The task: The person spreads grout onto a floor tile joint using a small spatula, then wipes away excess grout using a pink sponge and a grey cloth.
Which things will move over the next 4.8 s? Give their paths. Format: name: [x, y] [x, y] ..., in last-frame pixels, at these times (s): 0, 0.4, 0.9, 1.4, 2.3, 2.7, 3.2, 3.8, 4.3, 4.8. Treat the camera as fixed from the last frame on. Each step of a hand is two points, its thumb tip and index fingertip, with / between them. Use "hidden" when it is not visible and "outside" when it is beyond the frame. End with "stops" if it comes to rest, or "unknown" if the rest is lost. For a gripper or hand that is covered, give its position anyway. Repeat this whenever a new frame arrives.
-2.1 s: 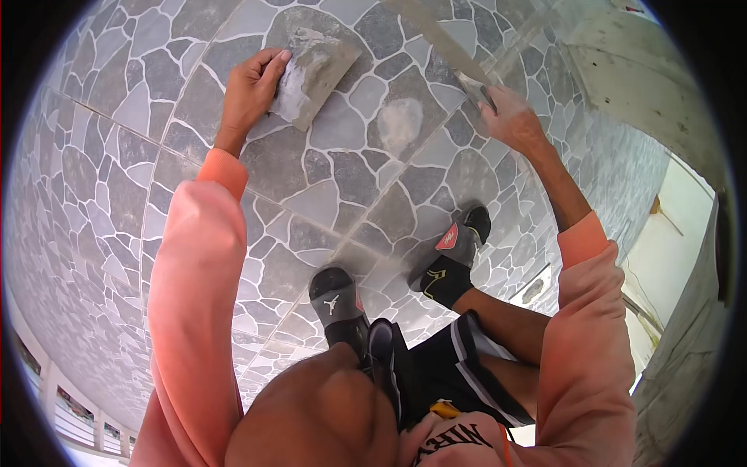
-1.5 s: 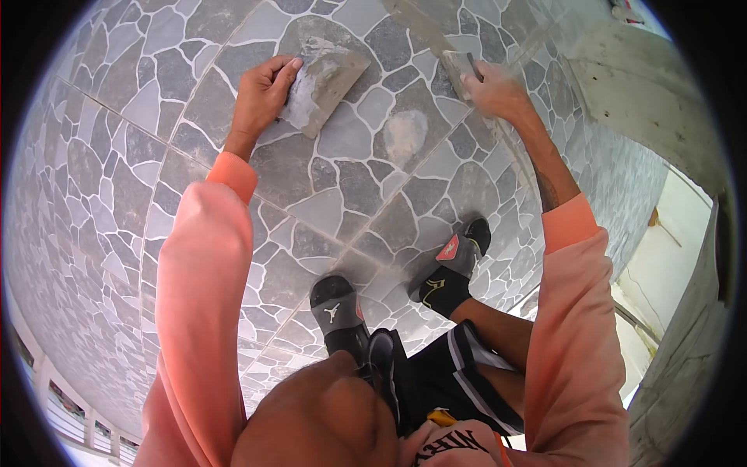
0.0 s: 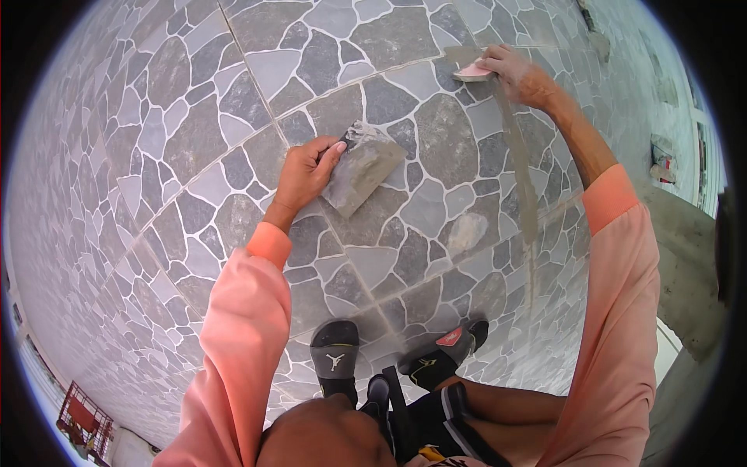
wide metal scraper with grout: [362, 167] [354, 181] [345, 202] [313, 197] [302, 199] [294, 214] [295, 225] [294, 240] [281, 224] [272, 223]
pink plastic grout spreader: [473, 71] [444, 60] [401, 62] [374, 101] [350, 128] [352, 104] [298, 101] [285, 129] [505, 47] [487, 54]
left hand: [342, 145]/[341, 145] [331, 162]/[333, 163] [314, 185]/[322, 186] [282, 182]/[292, 187] [273, 184]/[285, 189] [262, 202]/[274, 205] [261, 213]/[273, 214] [263, 228]/[276, 227] [249, 213]/[256, 208] [244, 215]/[248, 212]
right hand: [499, 75]/[481, 65] [470, 65]/[453, 53] [427, 73]/[413, 62] [408, 102]/[388, 96] [384, 131]/[362, 126] [382, 101]/[358, 95] [330, 115]/[314, 107] [311, 132]/[300, 124] [503, 46]/[509, 46] [484, 48]/[492, 48]

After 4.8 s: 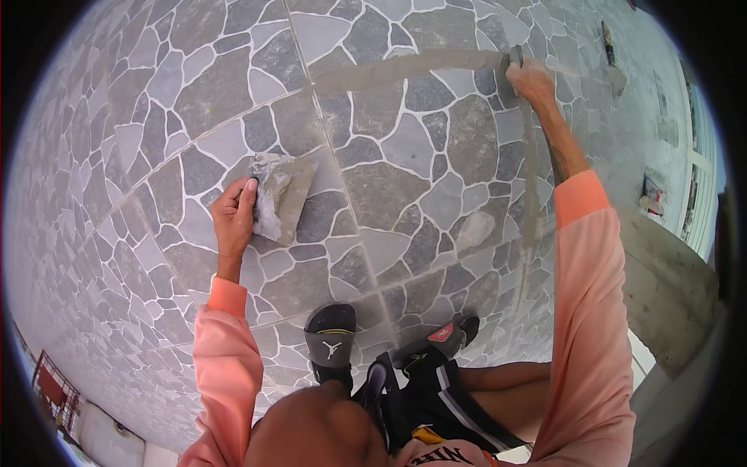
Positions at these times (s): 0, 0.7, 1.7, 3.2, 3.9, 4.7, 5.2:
wide metal scraper with grout: [280, 196] [263, 197] [313, 128] [292, 204] [279, 208] [337, 199] [405, 171]
pink plastic grout spreader: [515, 68] [304, 75] [361, 205] [301, 75] [334, 94] [506, 63] [515, 153]
left hand: [252, 185]/[254, 182] [232, 190]/[242, 188] [286, 139]/[300, 119] [258, 206]/[260, 182] [244, 210]/[244, 183] [312, 189]/[309, 165] [387, 150]/[385, 129]
right hand: [514, 62]/[519, 63] [306, 91]/[311, 79] [394, 210]/[354, 198] [317, 80]/[319, 62] [361, 97]/[354, 76] [526, 72]/[507, 59] [531, 166]/[514, 150]

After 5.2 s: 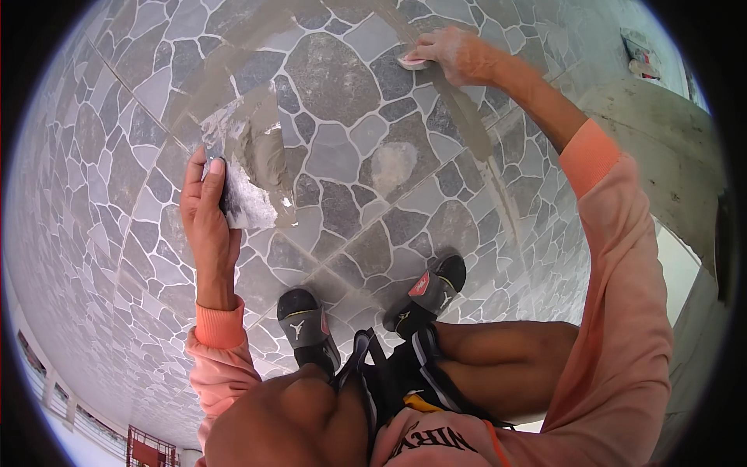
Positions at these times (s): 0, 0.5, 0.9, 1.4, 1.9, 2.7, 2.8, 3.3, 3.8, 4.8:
wide metal scraper with grout: [249, 162] [289, 160] [355, 159] [469, 187] [405, 158] [397, 260] [377, 269] [329, 281] [357, 250] [365, 248]
pink plastic grout spreader: [414, 61] [479, 155] [531, 190] [542, 240] [473, 223] [496, 130] [476, 112] [499, 204] [483, 228] [456, 247]
left hand: [211, 163]/[215, 139] [253, 156]/[262, 132] [332, 148]/[336, 137] [450, 168]/[456, 160] [372, 151]/[380, 128] [373, 261]/[371, 236] [349, 275]/[347, 245] [304, 287]/[301, 264] [331, 251]/[332, 230] [337, 248]/[344, 237]
right hand: [443, 66]/[411, 58] [497, 165]/[478, 157] [540, 206]/[530, 186] [532, 260]/[546, 217] [472, 235]/[471, 221] [513, 140]/[499, 123] [498, 120]/[478, 105] [520, 211]/[502, 196] [498, 238]/[483, 218] [478, 262]/[466, 233]

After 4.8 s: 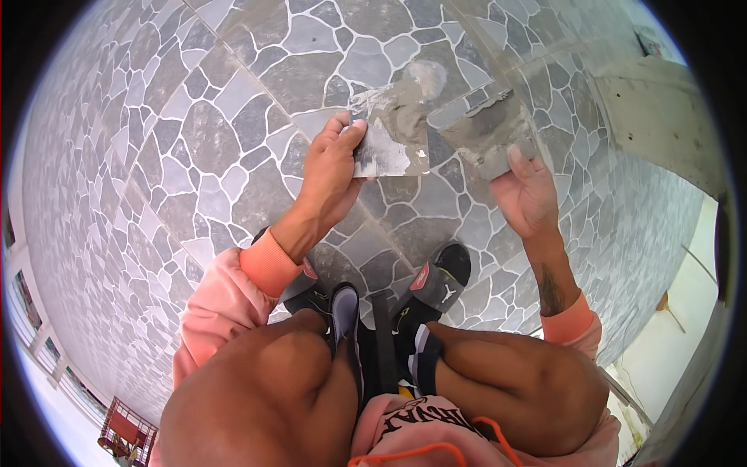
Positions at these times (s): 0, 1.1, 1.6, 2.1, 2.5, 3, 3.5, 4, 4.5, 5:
wide metal scraper with grout: [390, 131] [364, 94] [405, 114] [401, 116] [392, 113] [384, 113] [416, 96] [446, 122] [451, 134] [444, 139]
pink plastic grout spreader: [490, 134] [484, 153] [472, 161] [485, 151] [486, 147] [490, 147] [450, 164] [452, 158] [464, 162] [472, 161]
left hand: [359, 122]/[368, 118] [328, 89]/[334, 75] [369, 103]/[378, 89] [365, 101]/[373, 82] [359, 107]/[363, 95] [352, 105]/[355, 91] [377, 125]/[364, 94] [394, 150]/[425, 118] [390, 163]/[436, 134] [382, 166]/[428, 142]
right hand: [516, 145]/[499, 122] [497, 189]/[495, 155] [506, 165]/[476, 132] [507, 151]/[485, 132] [493, 171]/[500, 134] [500, 167]/[496, 138] [478, 165]/[460, 152] [486, 150]/[465, 147] [486, 150]/[466, 140] [489, 150]/[469, 136]

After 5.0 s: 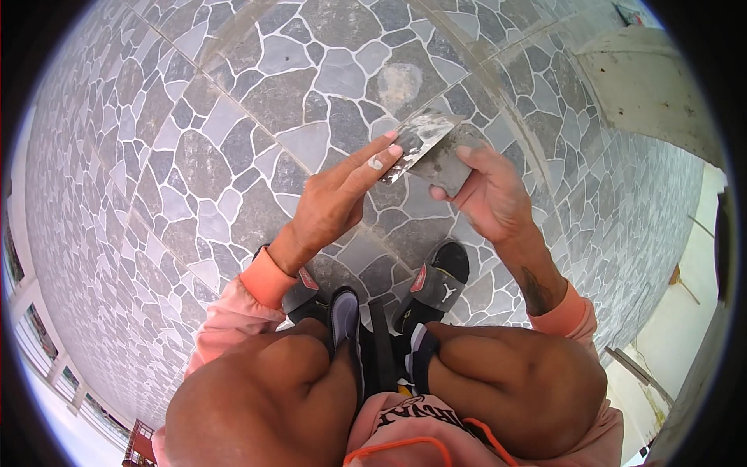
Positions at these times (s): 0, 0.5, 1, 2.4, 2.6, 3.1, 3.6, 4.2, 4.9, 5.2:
wide metal scraper with grout: [417, 142] [384, 142] [366, 146] [335, 143] [333, 142] [349, 147] [352, 156] [327, 175] [320, 177] [314, 177]
pink plastic grout spreader: [449, 160] [462, 140] [448, 137] [456, 146] [458, 176] [424, 150] [422, 161] [486, 111] [480, 91] [465, 104]
left hand: [361, 176]/[398, 149] [335, 171]/[371, 143] [336, 137]/[347, 124] [307, 136]/[306, 117] [306, 132]/[307, 113] [322, 129]/[320, 109] [330, 141]/[329, 117] [303, 163]/[302, 141] [296, 165]/[299, 145] [291, 167]/[294, 147]
right hand: [465, 147]/[444, 135] [499, 138]/[466, 118] [454, 161]/[453, 119] [505, 134]/[453, 122] [515, 170]/[444, 148] [455, 190]/[424, 131] [452, 194]/[420, 153] [506, 119]/[484, 107] [483, 109]/[476, 88] [463, 119]/[459, 96]

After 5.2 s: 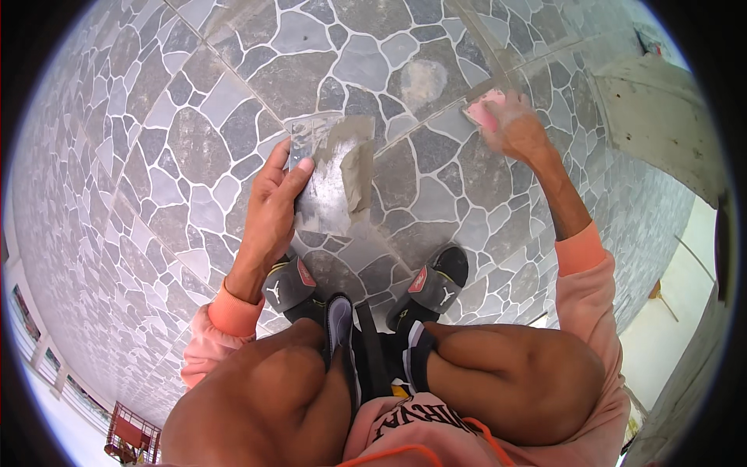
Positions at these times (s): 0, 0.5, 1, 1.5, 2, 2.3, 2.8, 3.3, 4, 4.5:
wide metal scraper with grout: [330, 173] [338, 164] [326, 163] [326, 154] [338, 155] [332, 156] [341, 146] [352, 151] [309, 148] [307, 148]
pink plastic grout spreader: [487, 111] [460, 116] [437, 130] [459, 123] [479, 97] [493, 89] [459, 145] [413, 158] [424, 143] [407, 154]
left hand: [308, 160]/[310, 136] [311, 153]/[306, 130] [302, 150]/[296, 128] [303, 146]/[297, 122] [315, 144]/[307, 123] [309, 144]/[299, 124] [317, 134]/[318, 113] [333, 137]/[336, 114] [283, 140]/[276, 116] [280, 139]/[270, 118]
right hand: [482, 125]/[481, 102] [452, 135]/[457, 111] [435, 157]/[439, 130] [456, 144]/[459, 123] [481, 106]/[480, 90] [493, 107]/[488, 91] [475, 178]/[453, 137] [439, 191]/[408, 158] [418, 166]/[424, 137] [403, 179]/[414, 154]

